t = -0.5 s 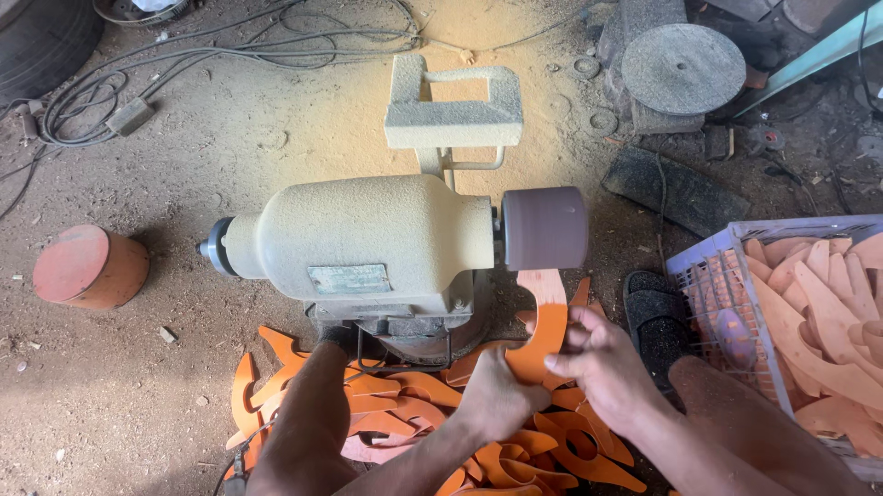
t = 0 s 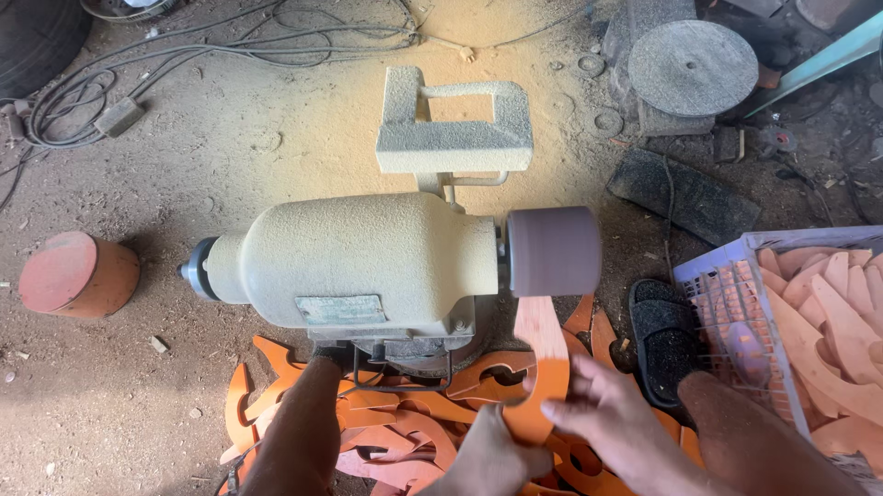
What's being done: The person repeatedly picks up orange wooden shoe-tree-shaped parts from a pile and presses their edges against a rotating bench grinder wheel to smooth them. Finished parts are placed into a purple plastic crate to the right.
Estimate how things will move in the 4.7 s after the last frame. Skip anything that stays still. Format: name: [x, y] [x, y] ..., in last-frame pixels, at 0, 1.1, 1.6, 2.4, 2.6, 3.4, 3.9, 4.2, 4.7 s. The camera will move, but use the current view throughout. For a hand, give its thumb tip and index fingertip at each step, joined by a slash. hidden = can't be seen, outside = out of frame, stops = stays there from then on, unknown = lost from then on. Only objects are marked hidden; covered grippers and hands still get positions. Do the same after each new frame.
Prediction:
curved orange wooden piece: [550, 364] [553, 399] [533, 303] [544, 349] [545, 315] [551, 346] [561, 314] [582, 397] [580, 351]
left hand: [547, 455]/[553, 429] [548, 466]/[554, 436] [555, 338]/[553, 334] [565, 399]/[568, 379] [566, 355]/[570, 343] [569, 401]/[583, 367] [574, 363]/[570, 330] [524, 464]/[530, 421] [545, 378]/[556, 358]
right hand: [543, 404]/[540, 367] [544, 444]/[533, 401] [575, 331]/[552, 286] [593, 392]/[552, 336] [589, 349]/[555, 300] [593, 388]/[558, 343] [590, 344]/[567, 313] [626, 376]/[651, 292] [607, 397]/[624, 380]

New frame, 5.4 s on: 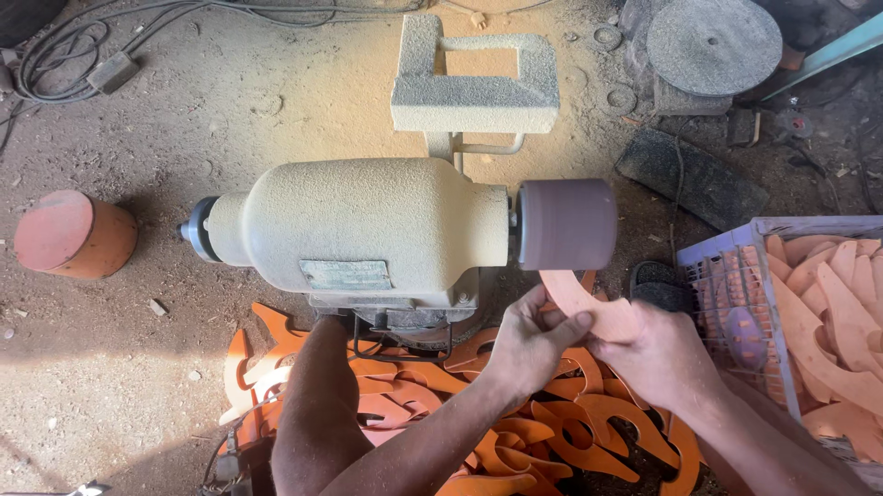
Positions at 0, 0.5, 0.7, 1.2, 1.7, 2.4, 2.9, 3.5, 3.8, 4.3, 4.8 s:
curved orange wooden piece: [571, 296] [558, 348] [566, 303] [569, 289] [546, 336] [549, 333] [556, 299] [541, 348] [553, 322] [546, 283] [549, 345]
left hand: [587, 317]/[586, 294] [584, 381]/[585, 360] [579, 330]/[581, 311] [585, 311]/[585, 289] [575, 373]/[577, 361] [579, 368]/[583, 359] [582, 321]/[582, 311] [542, 399]/[515, 365] [534, 379]/[532, 356] [535, 328]/[529, 301] [526, 413]/[523, 377]
right hand: [587, 339]/[589, 326] [581, 395]/[598, 385] [586, 358]/[594, 343] [585, 330]/[599, 315] [568, 387]/[593, 374] [575, 394]/[593, 378] [569, 353]/[589, 343] [550, 355]/[546, 356] [568, 318]/[550, 303] [557, 300]/[548, 263] [541, 384]/[536, 339]

